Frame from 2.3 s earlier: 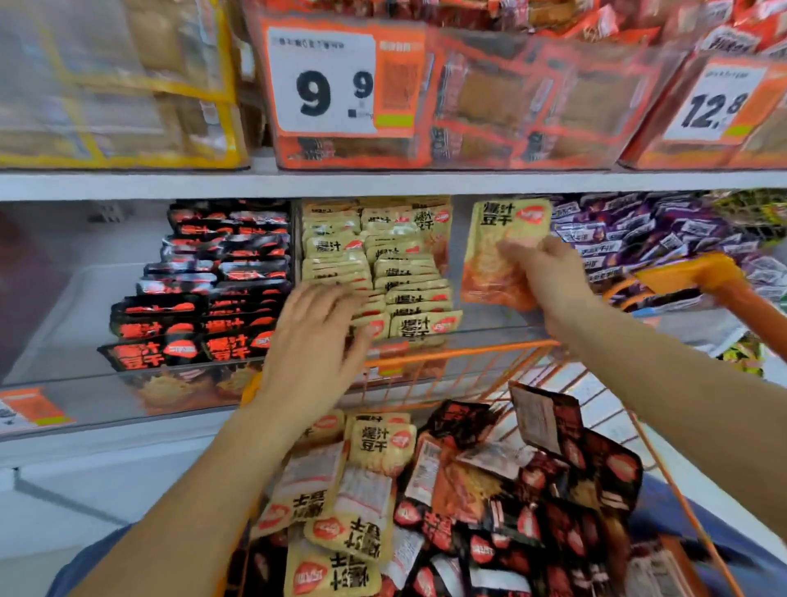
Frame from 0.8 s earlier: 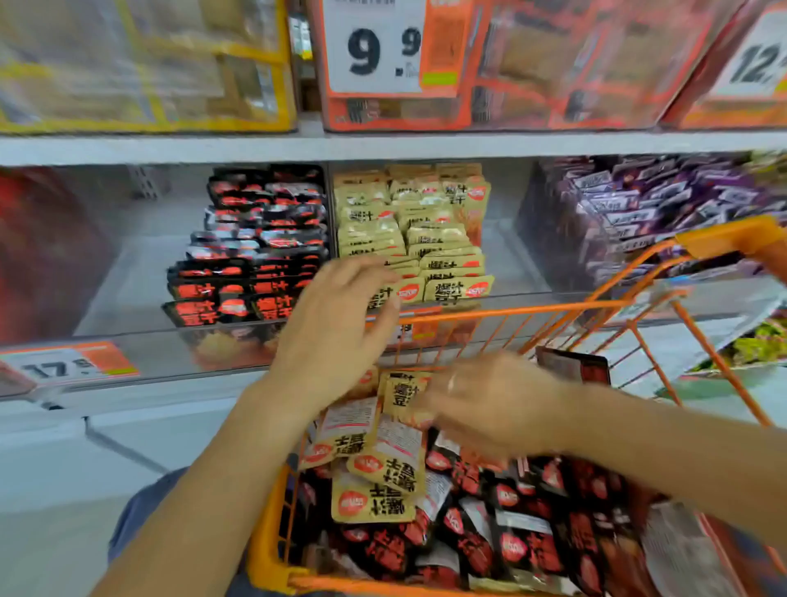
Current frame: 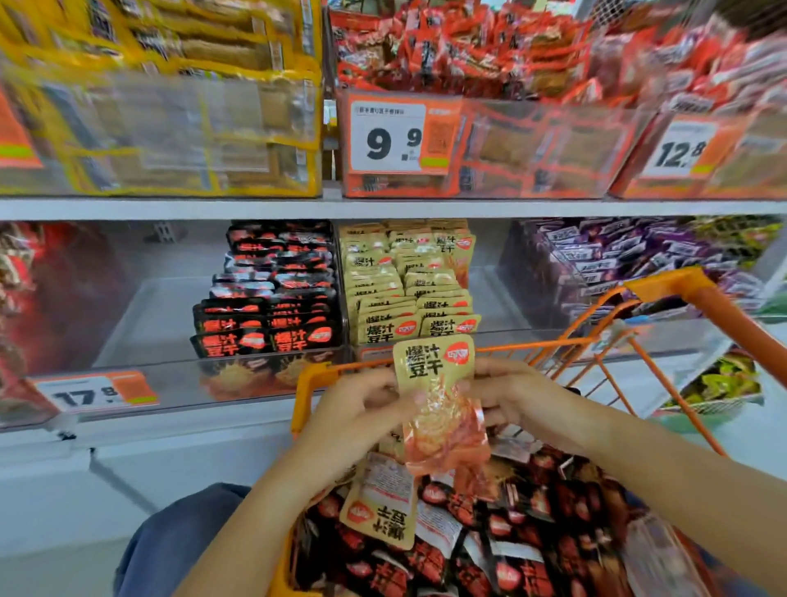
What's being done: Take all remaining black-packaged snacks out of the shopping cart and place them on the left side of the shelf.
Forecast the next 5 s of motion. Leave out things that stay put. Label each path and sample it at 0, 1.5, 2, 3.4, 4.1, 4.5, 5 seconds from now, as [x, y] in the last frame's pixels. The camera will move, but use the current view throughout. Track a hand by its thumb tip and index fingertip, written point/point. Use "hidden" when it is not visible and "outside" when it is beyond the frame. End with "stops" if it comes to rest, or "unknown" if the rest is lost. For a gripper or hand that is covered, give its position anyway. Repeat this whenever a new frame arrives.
yellow dried tofu packet: [440, 406] [456, 255] [454, 246] [454, 246] [454, 246] [454, 246] hidden
yellow dried tofu packet: [341, 463] [341, 463] [341, 463] [529, 268] [481, 310] [471, 285] [459, 256]
left hand: [426, 390]/[432, 385] [416, 305]/[408, 304] [395, 307]/[395, 295] [392, 323]/[395, 321] [396, 324]/[400, 326] [399, 330]/[403, 333] [399, 333]/[401, 336]
right hand: [451, 391]/[433, 379] [458, 275]/[469, 270] [476, 329]/[451, 336] [525, 261]/[526, 256] [464, 315]/[478, 312] unknown

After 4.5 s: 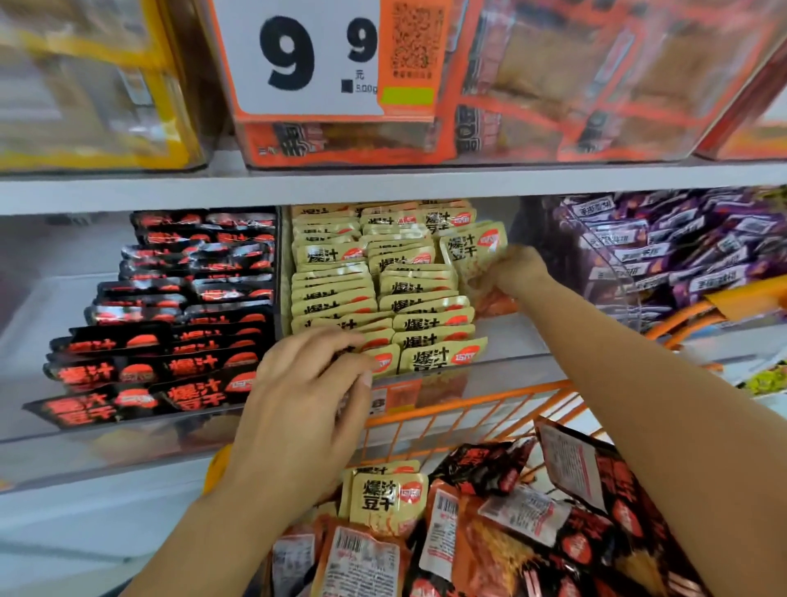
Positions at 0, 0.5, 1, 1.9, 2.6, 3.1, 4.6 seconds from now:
yellow dried tofu packet: [472, 279] [457, 239] [457, 246] [451, 266] [451, 266] [451, 266] hidden
yellow dried tofu packet: [360, 566] [360, 566] [360, 566] [347, 576] [422, 437] [528, 251] [445, 259]
left hand: [364, 376]/[373, 371] [365, 377]/[371, 375] [363, 377]/[370, 377] [311, 408]/[336, 402] [382, 430]/[386, 434] [373, 403]/[377, 372] [354, 397]/[375, 377]

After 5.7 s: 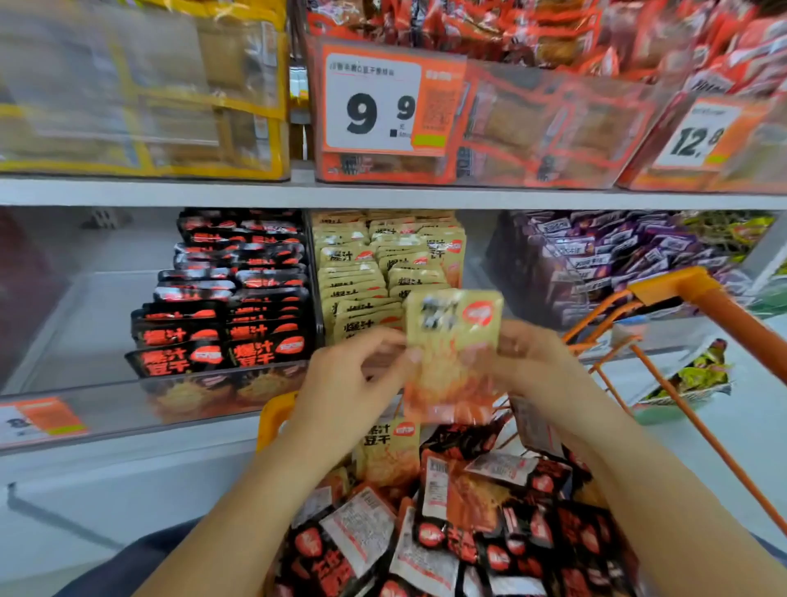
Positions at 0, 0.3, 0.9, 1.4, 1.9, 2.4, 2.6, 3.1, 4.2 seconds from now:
yellow dried tofu packet: [451, 354] [506, 264] [452, 262] [444, 265] [444, 265] [444, 265] [444, 265] [444, 265] hidden
yellow dried tofu packet: [389, 450] [389, 450] [389, 450] [389, 450] [386, 456] [421, 393] [411, 388] [505, 269] [452, 267]
left hand: [420, 350]/[423, 346] [395, 367]/[400, 362] [391, 355]/[397, 357] [386, 358]/[396, 351] [367, 335]/[362, 284] [396, 369]/[387, 320] [404, 380]/[387, 323] [395, 388]/[383, 347] [390, 398]/[390, 355]
right hand: [460, 354]/[452, 342] [504, 268]/[505, 263] [451, 284]/[457, 281] [503, 252]/[486, 246] [393, 458]/[403, 459] [441, 370]/[456, 386] [430, 368]/[428, 376] [502, 268]/[509, 267] [482, 330]/[480, 335]

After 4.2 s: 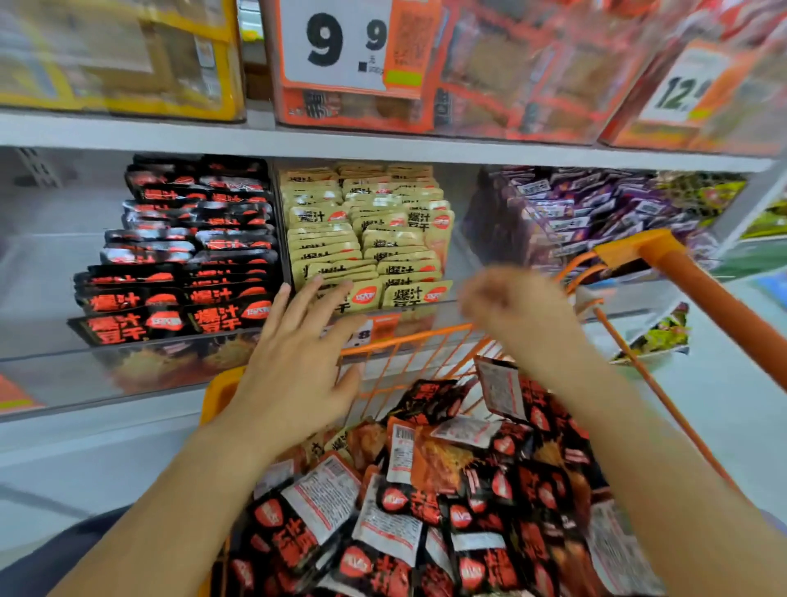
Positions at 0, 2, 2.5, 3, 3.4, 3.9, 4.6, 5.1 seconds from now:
black dried tofu packet: hidden [45, 256] [88, 213] [104, 198] [103, 203] [90, 209] stops
black dried tofu packet: hidden [434, 461] [434, 461] [434, 461] [434, 461] [434, 461] [423, 508] [222, 410]
left hand: [365, 362]/[366, 319] [32, 239]/[22, 236] [60, 205]/[62, 198] [57, 184]/[48, 184] [87, 217]/[87, 217] [309, 367]/[330, 352] [373, 405]/[379, 398] [210, 381]/[233, 384]
right hand: [459, 292]/[458, 298] [215, 220]/[249, 210] [212, 211]/[243, 167] [214, 221]/[231, 179] [221, 211]/[236, 184] [381, 300]/[382, 309] [467, 440]/[432, 455] [363, 338]/[319, 295]

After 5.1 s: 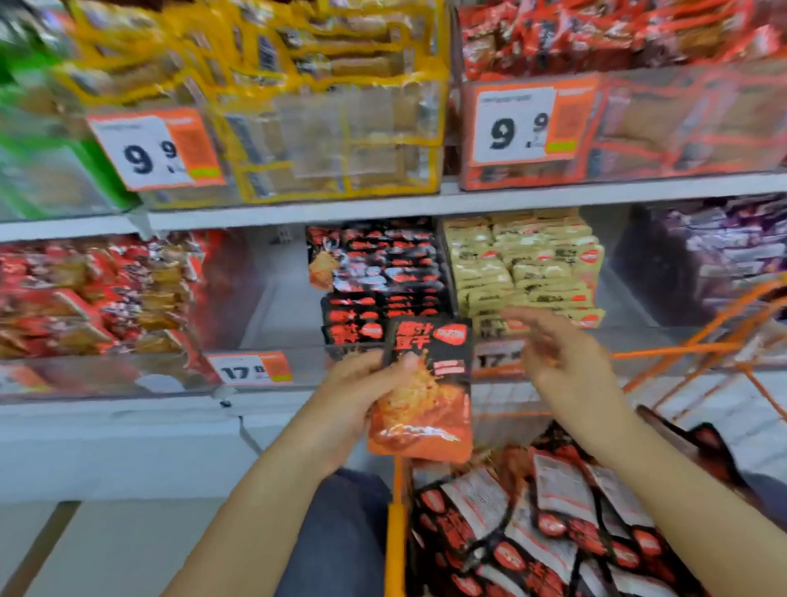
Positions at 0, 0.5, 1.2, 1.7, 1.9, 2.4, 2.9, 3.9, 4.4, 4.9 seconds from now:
black dried tofu packet: [423, 388] [279, 275] [322, 251] [328, 250] [336, 267] [336, 267] [336, 267] hidden hidden hidden
black dried tofu packet: [566, 496] [566, 496] [566, 496] [566, 496] [566, 496] [555, 496] [530, 456] [318, 259] stops
left hand: [420, 364]/[427, 372] [272, 278]/[265, 271] [323, 262]/[295, 248] [345, 262]/[339, 266] [400, 326]/[390, 292] [497, 455]/[494, 405] [491, 412]/[504, 397] [319, 258]/[302, 259] [321, 275]/[301, 263] [375, 322]/[378, 290]
right hand: [522, 350]/[490, 311] [408, 267]/[431, 239] [418, 265]/[421, 258] [411, 265]/[414, 262] [467, 284]/[451, 284] [585, 526]/[539, 467] [545, 424]/[535, 373] [416, 274]/[428, 253] [417, 273]/[429, 257] [448, 293]/[441, 272]

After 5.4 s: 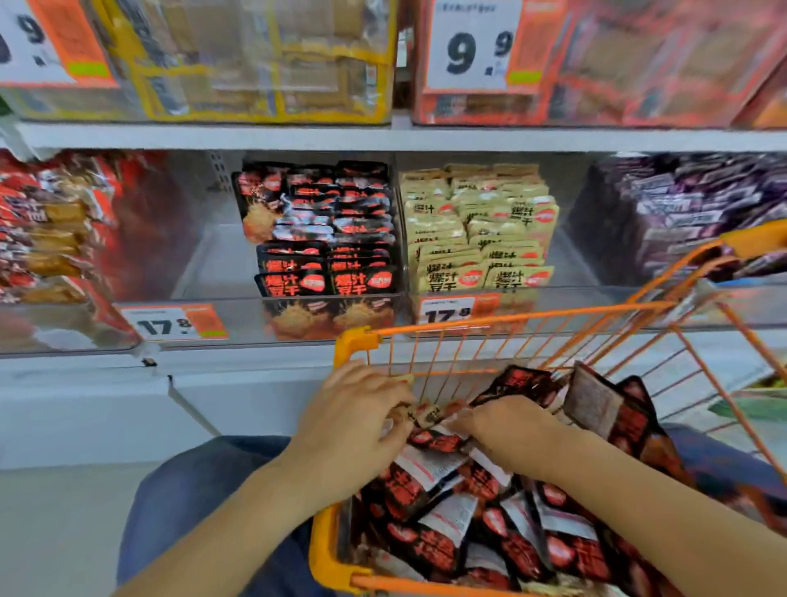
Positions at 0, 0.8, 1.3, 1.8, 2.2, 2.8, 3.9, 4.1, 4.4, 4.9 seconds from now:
black dried tofu packet: [440, 437] [212, 260] [251, 220] [267, 205] [266, 207] [255, 205] [255, 205] [255, 205] [255, 205] hidden
black dried tofu packet: hidden hidden hidden hidden hidden hidden [338, 335] [193, 267] [229, 217] [269, 214]
left hand: [417, 420]/[421, 402] [196, 237]/[194, 246] [244, 222]/[236, 220] [266, 217]/[255, 211] [275, 228]/[255, 225] [437, 377]/[421, 333] [328, 333]/[325, 325] [190, 272]/[179, 275] [230, 221]/[224, 216] [263, 225]/[249, 214]
right hand: [476, 421]/[445, 412] [381, 248]/[381, 229] [359, 217]/[377, 204] [362, 216]/[377, 200] [365, 215]/[381, 199] [448, 440]/[407, 409] [343, 316]/[359, 296] [367, 254]/[382, 215] [369, 227]/[392, 204] [379, 227]/[393, 203]

